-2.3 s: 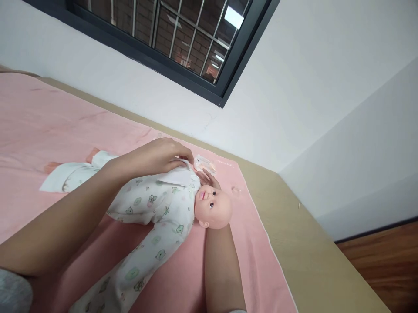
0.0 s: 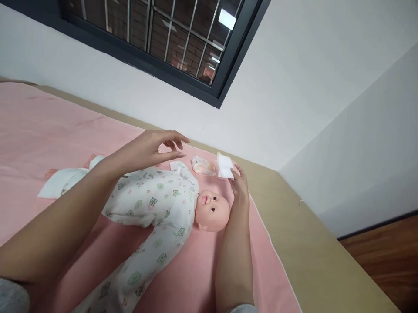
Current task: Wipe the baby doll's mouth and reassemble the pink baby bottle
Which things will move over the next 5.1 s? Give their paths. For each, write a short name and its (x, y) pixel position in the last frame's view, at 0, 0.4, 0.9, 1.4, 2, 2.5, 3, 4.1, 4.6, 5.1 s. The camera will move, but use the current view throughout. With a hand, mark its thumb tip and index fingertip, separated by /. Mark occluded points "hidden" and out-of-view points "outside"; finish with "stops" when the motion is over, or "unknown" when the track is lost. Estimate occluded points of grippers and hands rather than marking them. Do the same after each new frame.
white folded wipe: (225, 166) (217, 154) (205, 164) stops
pink baby bottle with handles: hidden (155, 154) (155, 154) (155, 154) (155, 154) (157, 153) (164, 144) (190, 168) (191, 171) (200, 169)
clear bottle cap: (235, 191) (235, 191) (235, 191) (235, 191) (235, 191) (235, 191) (236, 185) (209, 158) (206, 157) (215, 155)
left hand: (186, 154)/(188, 144) (177, 143)/(177, 141) (166, 134)/(167, 135) (161, 146)/(156, 129) (157, 143)/(143, 128) (163, 156)/(158, 147) (169, 147)/(163, 136) (191, 177)/(198, 150) (192, 180)/(198, 142) (196, 180)/(200, 144)
right hand: (230, 168)/(235, 164) (219, 155)/(220, 149) (213, 166)/(212, 161) (239, 180)/(237, 178) (252, 192)/(250, 186) (239, 187)/(246, 184) (234, 189)/(239, 182) (203, 166)/(211, 146) (186, 189)/(210, 139) (187, 184)/(216, 138)

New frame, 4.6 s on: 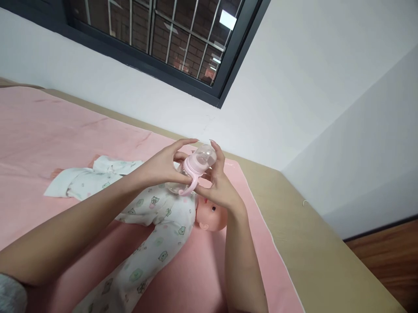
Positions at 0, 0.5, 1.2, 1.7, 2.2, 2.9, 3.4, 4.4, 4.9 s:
pink baby bottle with handles: (191, 169) (198, 166) (241, 184) stops
clear bottle cap: (206, 155) (214, 152) (247, 178) stops
left hand: (192, 179)/(198, 141) (197, 178)/(201, 142) (184, 153)/(185, 148) (171, 144)/(169, 142) (156, 132)/(151, 132) (151, 133)/(150, 132) (153, 134)/(152, 133) (158, 142)/(157, 141) (155, 146)/(134, 154)
right hand: (187, 187)/(210, 137) (187, 182)/(216, 136) (240, 183)/(251, 172) (238, 184)/(249, 171) (238, 183)/(249, 172) (237, 183)/(249, 171) (238, 184)/(252, 172) (236, 184)/(254, 175) (235, 186)/(255, 178)

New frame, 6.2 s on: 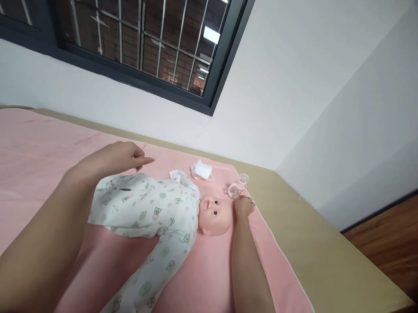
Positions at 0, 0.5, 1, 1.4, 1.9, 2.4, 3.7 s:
pink baby bottle with handles: (236, 188) (236, 188) (236, 188) (236, 188) (236, 188) (238, 176) (181, 180)
clear bottle cap: (244, 180) (244, 180) (244, 180) (244, 180) (244, 181) (246, 170) (199, 174)
left hand: (154, 160)/(133, 170) (150, 144)/(139, 159) (126, 132)/(120, 147) (139, 141)/(131, 152) (154, 153)/(147, 157) (176, 165)/(167, 170) (185, 192)/(188, 181)
right hand: (240, 198)/(240, 196) (240, 198)/(239, 197) (240, 201)/(240, 197) (240, 200)/(240, 198) (245, 180)/(253, 176) (239, 170)/(247, 163) (188, 179)/(196, 165)

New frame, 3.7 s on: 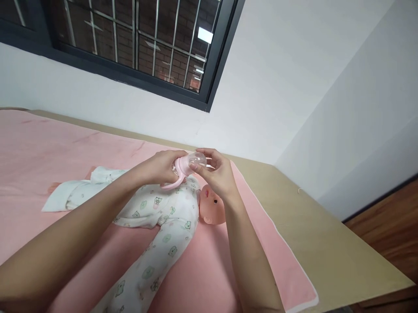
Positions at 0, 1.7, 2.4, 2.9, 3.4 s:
pink baby bottle with handles: (180, 169) (165, 150) (161, 151) (161, 155) (161, 158)
clear bottle cap: (198, 161) (234, 170) (234, 179) stops
left hand: (185, 179)/(188, 170) (172, 159)/(166, 147) (169, 157)/(161, 146) unknown
right hand: (188, 162)/(195, 152) (231, 169)/(234, 160) (233, 176)/(236, 175) stops

